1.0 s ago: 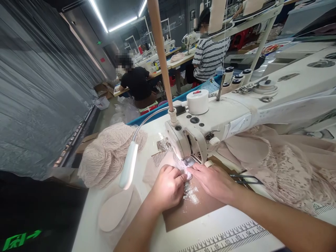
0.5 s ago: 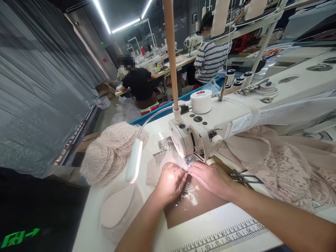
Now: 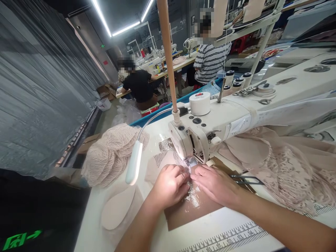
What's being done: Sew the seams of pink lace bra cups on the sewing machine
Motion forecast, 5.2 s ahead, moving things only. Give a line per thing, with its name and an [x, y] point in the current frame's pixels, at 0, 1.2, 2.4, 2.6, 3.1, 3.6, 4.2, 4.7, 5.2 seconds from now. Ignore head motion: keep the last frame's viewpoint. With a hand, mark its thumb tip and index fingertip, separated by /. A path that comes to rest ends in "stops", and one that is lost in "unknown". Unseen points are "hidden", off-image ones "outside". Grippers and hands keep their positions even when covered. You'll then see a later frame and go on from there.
pink lace bra cup: [165, 170] [153, 162] [149, 164] stops
pink lace bra cup: [120, 211] [120, 211] [200, 215] [201, 213] [197, 205] [195, 200] [186, 193] [183, 192] [179, 189]
left hand: [189, 183]/[188, 178] [164, 166]/[164, 158] [178, 174]/[181, 177] [179, 176]/[183, 174] [192, 186]/[190, 170] [191, 185]/[189, 168] [192, 185]/[194, 178] [187, 183]/[189, 173] [184, 184]/[193, 175]
right hand: [198, 179]/[196, 182] [197, 176]/[189, 173] [200, 185]/[209, 194] [201, 181]/[205, 190] [199, 176]/[194, 176] [200, 174]/[197, 176] [203, 174]/[197, 178] [202, 173]/[194, 177] [206, 173]/[193, 175]

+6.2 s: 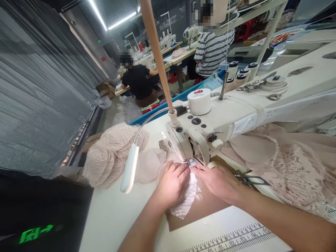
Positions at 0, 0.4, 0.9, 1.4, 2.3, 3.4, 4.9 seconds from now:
pink lace bra cup: [179, 187] [177, 181] [176, 179] [176, 177] [177, 179] [174, 176] [172, 173]
left hand: [185, 181]/[194, 169] [186, 177]/[192, 167] [185, 180]/[191, 172] [185, 183]/[192, 172] [190, 185]/[192, 170] [190, 188]/[193, 182] [190, 180]/[193, 170]
right hand: [205, 173]/[192, 171] [202, 171]/[192, 172] [203, 174]/[193, 176] [205, 175]/[194, 175] [208, 176]/[196, 177] [210, 182]/[198, 185] [209, 179]/[201, 182]

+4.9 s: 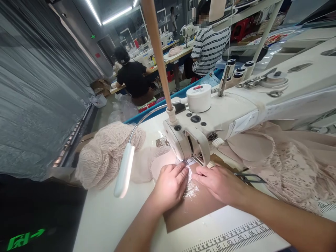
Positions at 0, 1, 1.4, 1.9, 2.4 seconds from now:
pink lace bra cup: [169, 173] [164, 168] [171, 185] [172, 185] [169, 178]
left hand: [188, 180]/[190, 170] [183, 175]/[182, 163] [188, 185]/[187, 181] [191, 183]/[194, 173] [191, 182]/[193, 171]
right hand: [207, 178]/[199, 182] [204, 172]/[191, 170] [207, 169]/[194, 169] [202, 178]/[195, 180] [203, 174]/[193, 174]

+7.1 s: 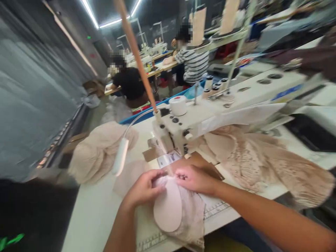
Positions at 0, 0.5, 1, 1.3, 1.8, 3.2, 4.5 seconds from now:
pink lace bra cup: [176, 209] [172, 213] [171, 210] [171, 211] [173, 213] [177, 214] [172, 221]
black thread snips: [181, 176] [178, 179] [179, 172] [179, 176] [176, 180] [180, 179] [182, 186]
left hand: [165, 189]/[165, 176] [172, 187]/[169, 182] [171, 181]/[169, 188] [171, 182]/[171, 185] [175, 186]/[161, 193] [166, 194]/[163, 190] [166, 190]/[167, 183]
right hand: [177, 180]/[181, 185] [173, 180]/[180, 186] [178, 170]/[172, 172] [175, 178]/[172, 178] [172, 181]/[172, 185] [175, 183]/[180, 186] [178, 193]/[186, 192]

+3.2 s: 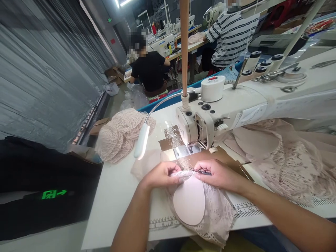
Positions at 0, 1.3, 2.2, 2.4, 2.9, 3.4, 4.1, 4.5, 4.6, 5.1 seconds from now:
pink lace bra cup: [147, 164] [147, 164] [147, 164] [147, 164] [147, 164] [158, 182] [167, 200] [170, 208] [171, 207] [173, 208]
pink lace bra cup: [197, 204] [191, 211] [198, 212] [199, 213] [200, 212] [225, 207] [225, 214] stops
black thread snips: [201, 172] [203, 179] [201, 175] [199, 177] [203, 168] [211, 189] [188, 170] [188, 165] [190, 165] [186, 174]
left hand: [185, 183]/[181, 178] [186, 179]/[187, 172] [192, 179]/[192, 180] [193, 180]/[191, 185] [191, 180]/[189, 182] [165, 165]/[163, 163] [178, 176]/[176, 162] [182, 177]/[182, 176] [182, 177]/[182, 176] [184, 180]/[181, 183]
right hand: [195, 174]/[200, 178] [198, 184]/[207, 186] [196, 178]/[194, 178] [195, 179]/[192, 179] [197, 170]/[194, 171] [222, 188]/[220, 194] [180, 172]/[188, 178] [184, 168]/[179, 164] [187, 166]/[181, 164] [181, 176]/[180, 177]

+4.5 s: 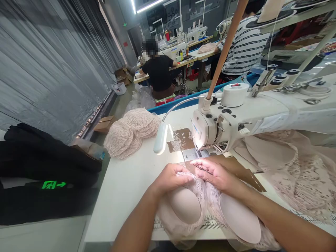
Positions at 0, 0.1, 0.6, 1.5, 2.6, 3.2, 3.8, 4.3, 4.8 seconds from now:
pink lace bra cup: [183, 206] [183, 206] [186, 208] [194, 209] [191, 204] [192, 205] [193, 211] [199, 200] [200, 180]
black thread snips: [200, 167] [202, 167] [198, 176] [202, 170] [200, 169] [198, 176] [196, 177] [211, 167] [217, 165]
left hand: [194, 178]/[192, 178] [194, 178]/[193, 178] [196, 181]/[191, 185] [182, 193]/[182, 183] [192, 179]/[192, 182] [195, 180]/[192, 185] [199, 185]/[188, 187] [191, 178]/[183, 181] [193, 161]/[195, 157]
right hand: [198, 169]/[190, 165] [200, 167]/[192, 166] [193, 177]/[191, 179] [194, 176]/[200, 180] [198, 168]/[190, 167] [194, 177]/[192, 178] [193, 177]/[194, 179] [206, 172]/[211, 171] [213, 167]/[215, 171]

